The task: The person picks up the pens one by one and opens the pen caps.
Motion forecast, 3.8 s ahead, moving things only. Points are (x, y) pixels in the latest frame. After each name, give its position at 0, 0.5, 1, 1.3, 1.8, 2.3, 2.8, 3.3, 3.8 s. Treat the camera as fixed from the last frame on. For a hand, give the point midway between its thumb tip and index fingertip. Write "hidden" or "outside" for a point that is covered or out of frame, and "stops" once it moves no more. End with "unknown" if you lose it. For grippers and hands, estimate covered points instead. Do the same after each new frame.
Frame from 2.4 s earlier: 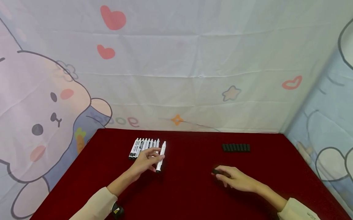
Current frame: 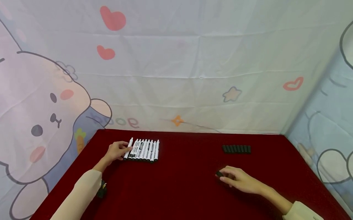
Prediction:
black pen cap: (219, 174) (220, 175) (221, 175) (222, 175) (226, 174) (230, 170) (238, 164) (250, 155) (256, 150)
left hand: (133, 144) (134, 144) (135, 144) (139, 144) (148, 153) (152, 156) (154, 154) (159, 155) (166, 161)
right hand: (216, 172) (217, 173) (218, 174) (218, 174) (221, 172) (225, 169) (233, 163) (244, 155) (248, 149)

